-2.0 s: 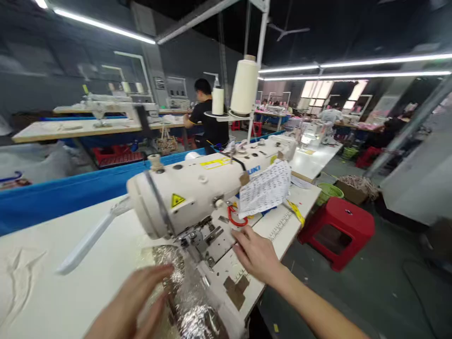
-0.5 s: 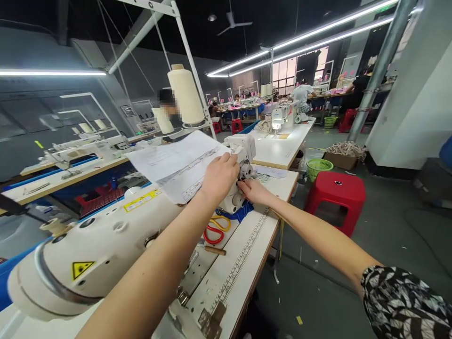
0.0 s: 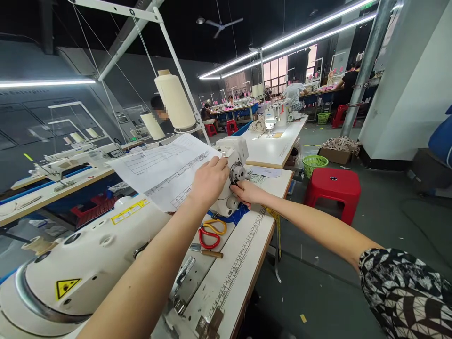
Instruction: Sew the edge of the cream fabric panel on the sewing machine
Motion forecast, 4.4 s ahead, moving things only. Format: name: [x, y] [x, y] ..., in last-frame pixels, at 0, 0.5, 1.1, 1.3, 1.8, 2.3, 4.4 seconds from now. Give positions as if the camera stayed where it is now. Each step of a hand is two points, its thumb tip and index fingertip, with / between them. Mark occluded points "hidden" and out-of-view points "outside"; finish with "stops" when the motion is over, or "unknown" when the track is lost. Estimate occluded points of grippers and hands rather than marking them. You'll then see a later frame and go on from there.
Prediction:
handwritten paper sheet: [167, 170] [163, 171] [160, 169] [159, 169] [158, 169] [164, 173] [193, 224]
left hand: [224, 171]/[225, 174] [224, 171]/[226, 174] [225, 171]/[228, 173] [226, 171]/[227, 175] [226, 171]/[229, 172] [225, 171]/[227, 172] outside
right hand: [226, 187]/[236, 194] [229, 188]/[235, 195] [230, 175]/[229, 165] [230, 175]/[228, 167] [230, 174]/[228, 169] [235, 183]/[235, 178] [222, 233]/[225, 233]

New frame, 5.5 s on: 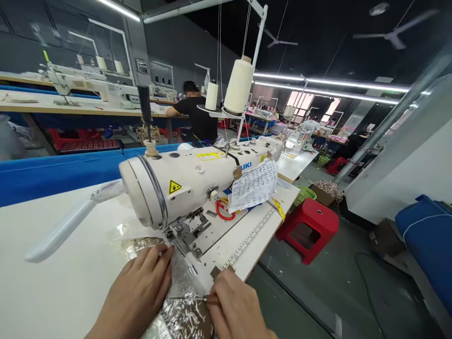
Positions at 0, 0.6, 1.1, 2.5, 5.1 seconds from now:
wooden-handled awl: [208, 299] [211, 320] outside [194, 255] hidden
cream fabric panel: [189, 278] [188, 312] [172, 284] [175, 275] [207, 301]
left hand: [166, 266]/[174, 251] [163, 256]/[169, 247] [164, 250]/[166, 249] [166, 251]/[163, 254] [159, 275]/[173, 249]
right hand: [214, 300]/[211, 302] [202, 329]/[185, 323] outside [191, 269]/[185, 266] unknown

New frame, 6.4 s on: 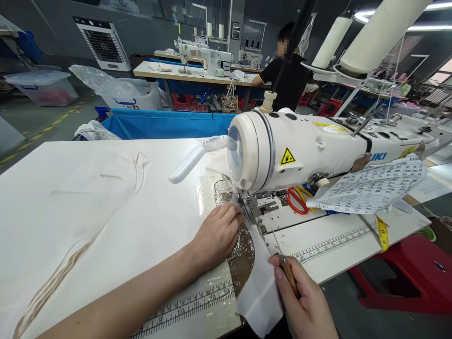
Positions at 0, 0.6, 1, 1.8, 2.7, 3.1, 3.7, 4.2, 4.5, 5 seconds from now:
wooden-handled awl: [287, 269] [273, 250] [269, 248] [270, 246] [273, 250] [273, 250] [242, 272] [267, 247] [261, 226] [262, 227]
cream fabric panel: [258, 278] [254, 264] [246, 255] [248, 246] [244, 246] [245, 246] [228, 272] [240, 239] [237, 235] [236, 234]
left hand: [238, 225]/[247, 217] [239, 226]/[246, 218] [236, 228]/[243, 209] [227, 172]/[225, 171] [226, 164]/[219, 168] [224, 165]/[221, 169] [238, 218]/[245, 216] [235, 207]/[237, 209] stops
right hand: [275, 269]/[269, 260] [268, 250]/[258, 250] [263, 250]/[257, 246] [262, 248]/[258, 245] [261, 248]/[260, 246] [261, 249]/[258, 247] [247, 287]/[230, 269] [260, 264]/[250, 250] [261, 238]/[255, 228] [258, 238]/[251, 228]

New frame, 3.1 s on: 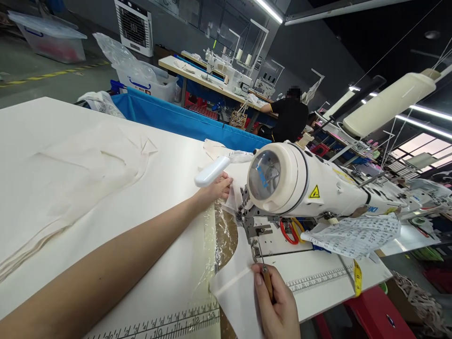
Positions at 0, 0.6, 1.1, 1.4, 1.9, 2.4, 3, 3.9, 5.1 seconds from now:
wooden-handled awl: [266, 277] [253, 295] [265, 272] [257, 248] [257, 249] [255, 248] [258, 248] [254, 246] [264, 336]
cream fabric panel: [239, 266] [226, 292] [237, 257] [233, 252] [231, 251] [232, 252] [235, 252] [231, 250] [242, 310]
left hand: [233, 178]/[230, 181] [237, 235]/[242, 234] [235, 222]/[235, 225] [240, 223]/[235, 224] [237, 223]/[232, 223] [240, 225]/[233, 225] [241, 227]/[235, 224] [236, 223]/[232, 221] [240, 250]/[247, 236]
right hand: [257, 273]/[250, 270] [255, 313]/[242, 290] [258, 290]/[249, 272] [255, 261]/[250, 248] [252, 260]/[246, 248] [250, 261]/[245, 248] [252, 262]/[249, 248] [249, 261]/[246, 248] outside/[261, 314]

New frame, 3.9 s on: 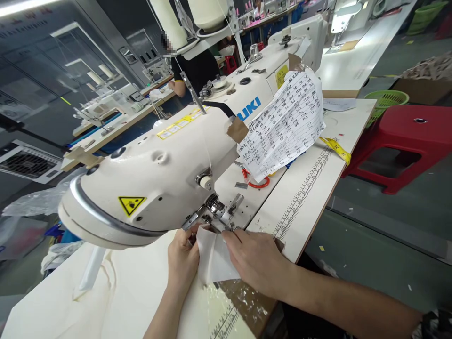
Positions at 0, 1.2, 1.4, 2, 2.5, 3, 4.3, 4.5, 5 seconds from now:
wooden-handled awl: [232, 230] [273, 295] [275, 296] [266, 280] [254, 265] [242, 262] [266, 251] [266, 251] [260, 246]
cream fabric panel: [214, 256] [245, 295] [248, 293] [249, 289] [245, 275] [234, 267] [201, 241] [198, 240] [195, 236]
left hand: [202, 232]/[204, 230] [216, 252]/[219, 231] [214, 255]/[219, 233] [217, 250]/[216, 228] [223, 259]/[221, 232] [220, 260]/[220, 235] [223, 257]/[222, 235] [221, 259]/[221, 235] [228, 259]/[224, 236]
right hand: [234, 247]/[226, 240] [290, 293]/[261, 282] [292, 297]/[260, 285] [277, 283]/[253, 271] [267, 270]/[248, 262] [254, 266]/[237, 258] [260, 252]/[257, 257] [259, 252]/[252, 252] [262, 250]/[253, 234]

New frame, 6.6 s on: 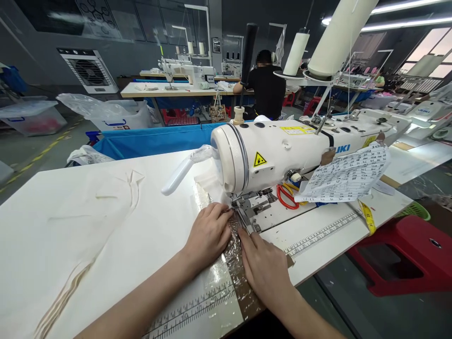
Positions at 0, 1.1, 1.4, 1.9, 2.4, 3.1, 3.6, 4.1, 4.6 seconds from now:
wooden-handled awl: [244, 229] [261, 250] [261, 251] [243, 252] [222, 207] [225, 208] [221, 216] [216, 230] [208, 239]
cream fabric panel: [215, 192] [201, 188] [201, 188] [187, 207] [192, 224] [193, 228] [185, 192] [205, 194] [205, 194]
cream fabric panel: [85, 231] [85, 231] [85, 231] [85, 231] [85, 231] [85, 231] [85, 231] [85, 231] [15, 328]
left hand: [225, 220]/[233, 211] [192, 167]/[183, 176] [192, 173]/[185, 174] [178, 190]/[182, 195] [192, 255]/[184, 272] [192, 253]/[173, 270] [185, 199]/[179, 199] [5, 310]/[21, 301] outside
right hand: [249, 249]/[240, 230] [264, 258]/[256, 238] [262, 259]/[257, 235] [236, 255]/[227, 244] [211, 214]/[211, 203] [213, 215]/[213, 203] [217, 222]/[208, 213] [209, 236]/[202, 231] [197, 247]/[194, 241]

